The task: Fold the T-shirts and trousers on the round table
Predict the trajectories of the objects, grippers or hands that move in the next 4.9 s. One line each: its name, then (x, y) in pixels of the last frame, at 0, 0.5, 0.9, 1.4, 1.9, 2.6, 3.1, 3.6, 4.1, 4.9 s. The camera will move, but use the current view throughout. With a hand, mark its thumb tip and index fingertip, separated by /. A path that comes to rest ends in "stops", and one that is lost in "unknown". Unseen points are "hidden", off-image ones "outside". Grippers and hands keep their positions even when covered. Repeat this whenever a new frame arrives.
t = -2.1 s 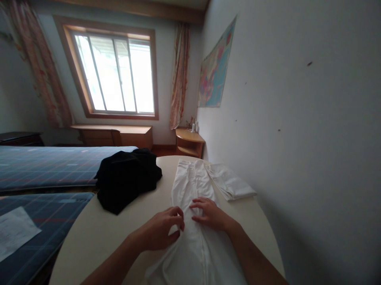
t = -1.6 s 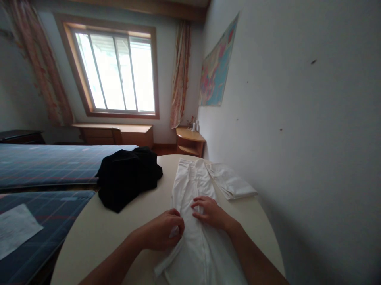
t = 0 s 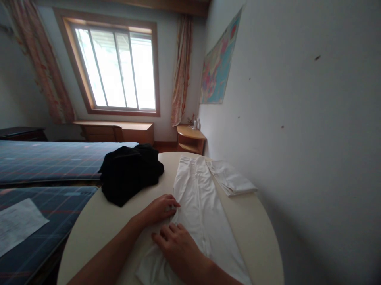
left hand: (174, 211)/(180, 208) (180, 205)/(181, 206) (187, 208)/(189, 209) (188, 221)/(194, 214) (180, 230)/(189, 231) (184, 240)/(191, 240) (192, 246)/(200, 238) (199, 268)/(210, 244) (195, 255)/(207, 226) (194, 237)/(204, 242)
right hand: (159, 245)/(156, 240) (181, 264)/(178, 261) outside/(188, 278) (200, 227)/(197, 215) (195, 203)/(194, 204) (190, 174)/(192, 175) (195, 175)/(193, 174) (199, 192)/(199, 184) (195, 196)/(195, 188) (188, 192)/(193, 184)

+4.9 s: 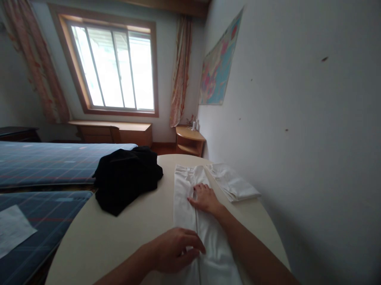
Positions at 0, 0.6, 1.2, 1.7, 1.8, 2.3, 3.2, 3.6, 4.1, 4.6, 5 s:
white trousers: (198, 220) (198, 216) (197, 214) (195, 213) (194, 213) (199, 215) (200, 217) (197, 217) (193, 210) (192, 206) (192, 202)
left hand: (196, 253)/(208, 258) (190, 231)/(195, 223) (196, 258)/(203, 224) (196, 265)/(203, 225) (197, 264)/(204, 222) (196, 263)/(204, 226) unknown
right hand: (189, 198)/(194, 189) (186, 175)/(189, 177) (180, 178)/(179, 178) (174, 179)/(176, 172) (175, 177)/(178, 171) (194, 174)/(195, 172) (195, 177)/(195, 173) (192, 186)/(192, 182) (186, 184)/(189, 177) (189, 188)/(194, 180) (190, 190)/(193, 183)

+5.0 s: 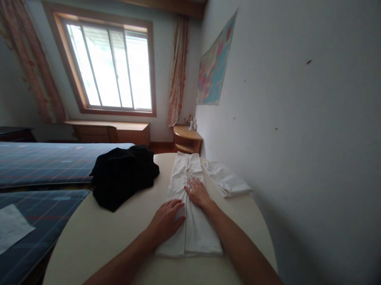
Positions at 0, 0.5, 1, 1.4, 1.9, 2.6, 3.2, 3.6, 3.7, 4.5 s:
left hand: (182, 218)/(185, 205) (175, 234)/(184, 227) (186, 260)/(192, 240) (190, 243)/(193, 242) (193, 246)/(195, 245) (185, 252)/(194, 252) (189, 254)/(196, 255) (181, 241)/(193, 245) (178, 239)/(190, 245) (187, 247)/(192, 244)
right hand: (185, 187)/(189, 180) (190, 243)/(190, 234) (204, 252)/(196, 246) (207, 244)/(200, 239) (225, 249)/(211, 244) (227, 258)/(212, 254) (199, 220)/(193, 208) (196, 205)/(195, 201) (196, 208)/(194, 202) (191, 213)/(188, 210)

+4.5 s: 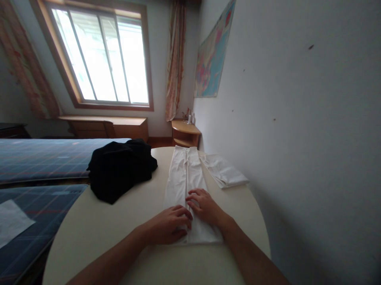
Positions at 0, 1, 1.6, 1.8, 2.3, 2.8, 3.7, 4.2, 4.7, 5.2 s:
white trousers: (188, 191) (188, 191) (187, 190) (187, 190) (188, 190) (187, 192) (186, 189) (185, 209) (185, 216) (184, 222)
left hand: (185, 234)/(190, 232) (181, 254)/(184, 237) (181, 235)/(184, 232) (175, 247)/(180, 225) (173, 208)/(169, 215) (172, 188)/(173, 196) (179, 223)/(185, 220) (181, 267)/(187, 265) (171, 225)/(173, 216) (164, 235)/(168, 229)
right hand: (189, 203)/(186, 200) (189, 203)/(186, 198) (191, 239)/(190, 233) (192, 227)/(192, 226) (193, 212)/(192, 214) (194, 194)/(191, 196) (192, 204)/(189, 200) (197, 215)/(199, 209) (199, 228)/(198, 220) (199, 240)/(198, 232)

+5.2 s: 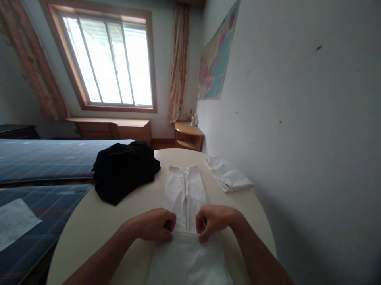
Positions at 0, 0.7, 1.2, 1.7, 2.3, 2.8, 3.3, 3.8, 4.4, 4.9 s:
white trousers: (187, 226) (186, 214) (187, 227) (188, 226) (188, 236) (187, 236) (188, 236) (188, 235) (191, 234) (188, 227)
left hand: (167, 239)/(171, 233) (171, 190)/(174, 184) (170, 217)/(178, 203) (171, 192)/(174, 185) (170, 223)/(180, 208) (174, 218)/(177, 205) (176, 221)/(185, 211) (178, 214)/(181, 203) (174, 199)/(177, 198) (170, 190)/(168, 179)
right hand: (202, 245)/(201, 237) (195, 191)/(192, 188) (199, 221)/(196, 212) (201, 190)/(197, 187) (203, 223)/(199, 216) (195, 224)/(193, 213) (191, 226)/(186, 212) (184, 219)/(184, 215) (187, 199)/(187, 198) (187, 181)/(186, 178)

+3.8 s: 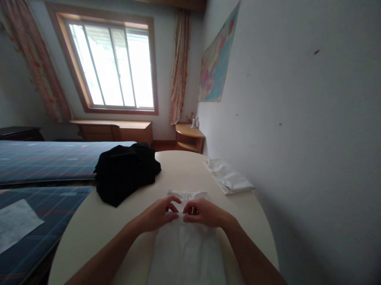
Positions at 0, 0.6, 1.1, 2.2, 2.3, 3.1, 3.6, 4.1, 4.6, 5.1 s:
white trousers: (188, 237) (190, 236) (188, 230) (188, 234) (188, 234) (188, 235) (189, 233) (187, 216) (183, 196) (188, 187)
left hand: (178, 216)/(181, 205) (174, 201)/(177, 200) (170, 192)/(168, 181) (169, 199)/(170, 185) (169, 199)/(170, 185) (167, 196)/(170, 184) (195, 242)/(201, 213) (184, 210)/(186, 197) (174, 196)/(174, 188) (172, 208)/(173, 201)
right hand: (184, 221)/(184, 217) (187, 201)/(186, 200) (188, 183)/(186, 180) (204, 196)/(201, 182) (204, 196)/(200, 182) (206, 189)/(202, 184) (197, 198)/(190, 192) (192, 197)/(190, 188) (185, 211)/(183, 196) (191, 213)/(189, 192)

